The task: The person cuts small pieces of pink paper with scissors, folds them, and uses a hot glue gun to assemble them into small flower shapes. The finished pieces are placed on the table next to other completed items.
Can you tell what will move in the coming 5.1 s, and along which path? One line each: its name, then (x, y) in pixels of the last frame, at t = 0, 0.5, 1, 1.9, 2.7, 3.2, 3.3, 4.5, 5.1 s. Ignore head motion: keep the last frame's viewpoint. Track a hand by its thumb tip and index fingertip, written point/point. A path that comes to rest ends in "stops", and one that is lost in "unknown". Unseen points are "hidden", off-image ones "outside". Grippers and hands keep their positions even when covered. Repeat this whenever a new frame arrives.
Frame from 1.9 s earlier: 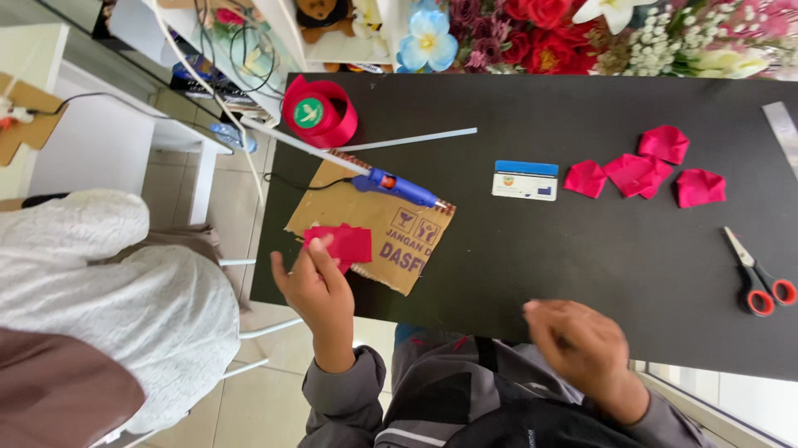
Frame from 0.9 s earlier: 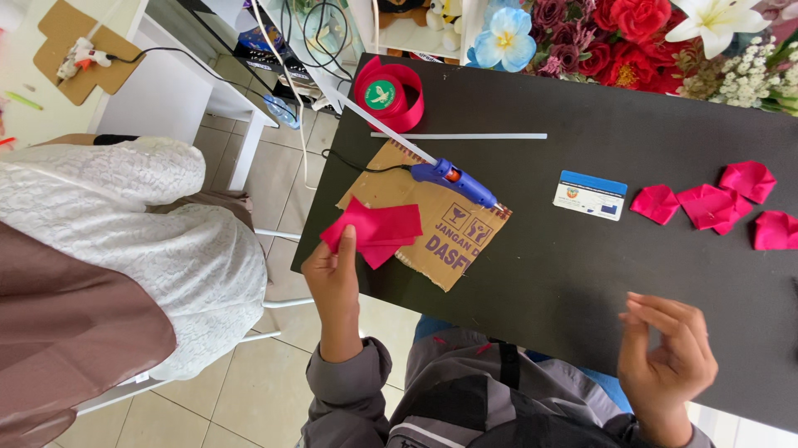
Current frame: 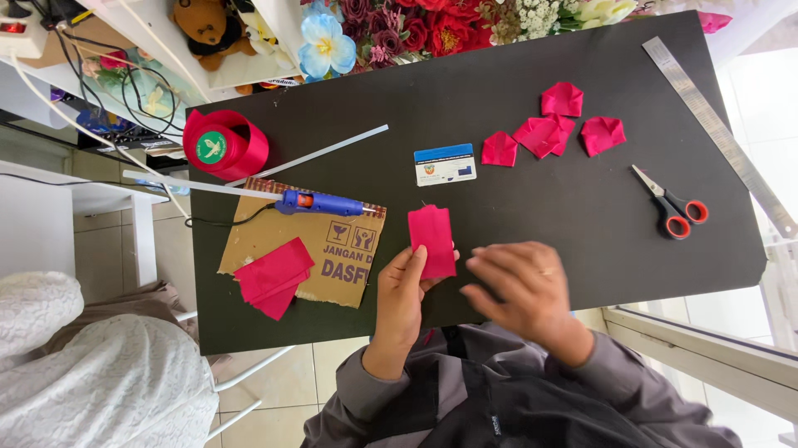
pink rectangular ribbon piece: (431, 241) (483, 244) (534, 247) (604, 253) (600, 253) (600, 262) stops
scissors with black and red handles: (667, 203) (685, 198) (682, 223) (667, 293) (644, 297) (653, 300) (647, 299) (634, 303) (622, 295)
left hand: (423, 250)/(439, 245) (490, 251)/(481, 261) (540, 245)/(540, 237) (621, 251)/(611, 252) (618, 250)/(609, 252) (614, 261)/(602, 258) (612, 264)/(601, 260) stops
right hand: (481, 274)/(480, 261) (674, 225)/(692, 224) (685, 245)/(685, 230) (648, 319)/(628, 289) (630, 324)/(618, 303) (636, 327)/(621, 302) (632, 326)/(618, 301) (625, 330)/(612, 309) (615, 318)/(607, 301)

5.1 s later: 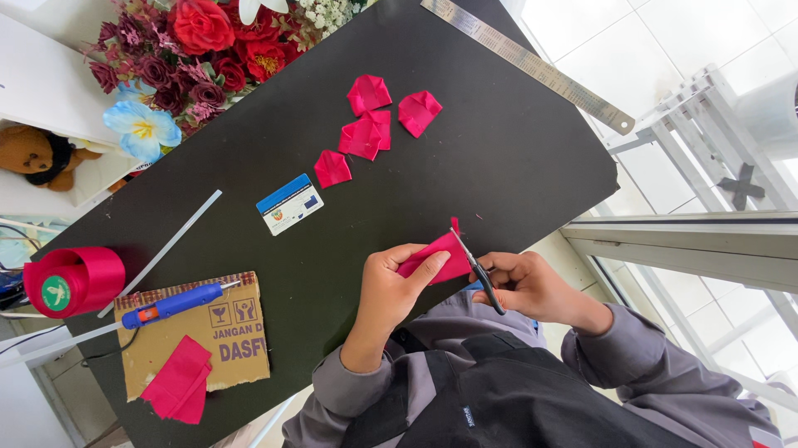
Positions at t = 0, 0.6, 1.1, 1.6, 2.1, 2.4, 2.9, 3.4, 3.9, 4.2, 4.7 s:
pink rectangular ribbon piece: (436, 259) (435, 271) (423, 275) (388, 269) (322, 260) (320, 282) (334, 226) (243, 276) (265, 308) (259, 278) (246, 282)
scissors with black and red handles: (480, 271) (474, 236) (481, 207) (466, 192) (494, 180) (449, 193) stops
left hand: (446, 258)/(442, 256) (443, 281)/(432, 239) (424, 276)/(422, 260) (386, 263)/(384, 255) (311, 275)/(309, 258) (314, 296)/(315, 274) (321, 422)/(340, 423) (161, 399)/(152, 377) (233, 323)/(248, 303) (185, 372)/(208, 333) (183, 396)/(196, 373)
right hand: (477, 300)/(471, 283) (455, 268)/(457, 235) (452, 250)/(460, 221) (455, 224)/(467, 196) (540, 204)/(526, 219) (408, 247)/(401, 216) (359, 217)/(346, 215) (254, 267)/(261, 269) (264, 309)/(268, 295) (247, 283)/(255, 275) (233, 284)/(242, 277)

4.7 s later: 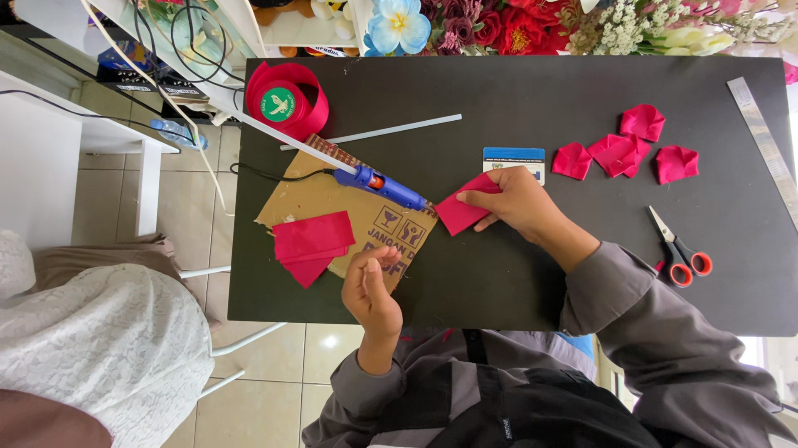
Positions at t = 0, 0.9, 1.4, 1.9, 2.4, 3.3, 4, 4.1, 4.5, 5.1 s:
pink rectangular ribbon piece: (469, 204) (462, 206) (465, 207) (472, 206) (540, 263) (561, 279) stops
left hand: (368, 263)/(386, 251) (367, 261)/(385, 252) (367, 262)/(385, 252) (376, 266)/(392, 253) (509, 265)/(505, 247) (536, 274)/(554, 265) (532, 273)/(551, 262) (530, 274)/(549, 261) (530, 272)/(550, 259) (534, 275)/(557, 265)
right hand: (461, 198)/(463, 197) (456, 202)/(454, 200) (460, 203)/(456, 202) (473, 202)/(466, 198) (540, 258)/(533, 251) (565, 268)/(562, 253) (585, 266)/(580, 274) (578, 269)/(567, 265) stops

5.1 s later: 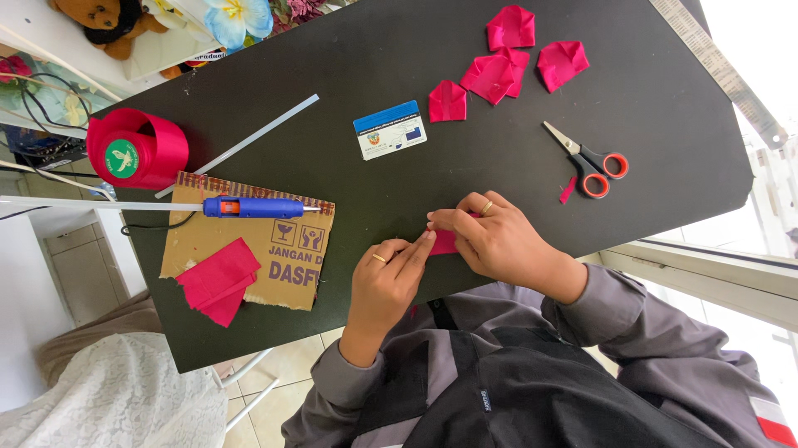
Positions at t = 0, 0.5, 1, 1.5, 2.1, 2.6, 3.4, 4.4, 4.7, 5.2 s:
pink rectangular ribbon piece: (445, 241) (441, 241) (441, 240) (443, 234) (441, 236) (451, 231) (409, 252) (355, 223) (354, 219) (345, 231)
left hand: (421, 248)/(435, 234) (420, 246)/(431, 237) (421, 246)/(428, 236) (420, 247)/(428, 238) (419, 248)/(427, 240) (418, 250)/(425, 237) (399, 254)/(405, 257) (240, 241)/(159, 210) (258, 217)/(207, 188) (258, 211)/(213, 189)
right hand: (459, 226)/(451, 234) (459, 232)/(439, 229) (462, 230)/(440, 227) (451, 237)/(448, 240) (453, 234)/(447, 234) (462, 208)/(474, 195) (408, 238)/(402, 233) (350, 196)/(346, 203) (350, 196)/(344, 197) (331, 212)/(326, 210)

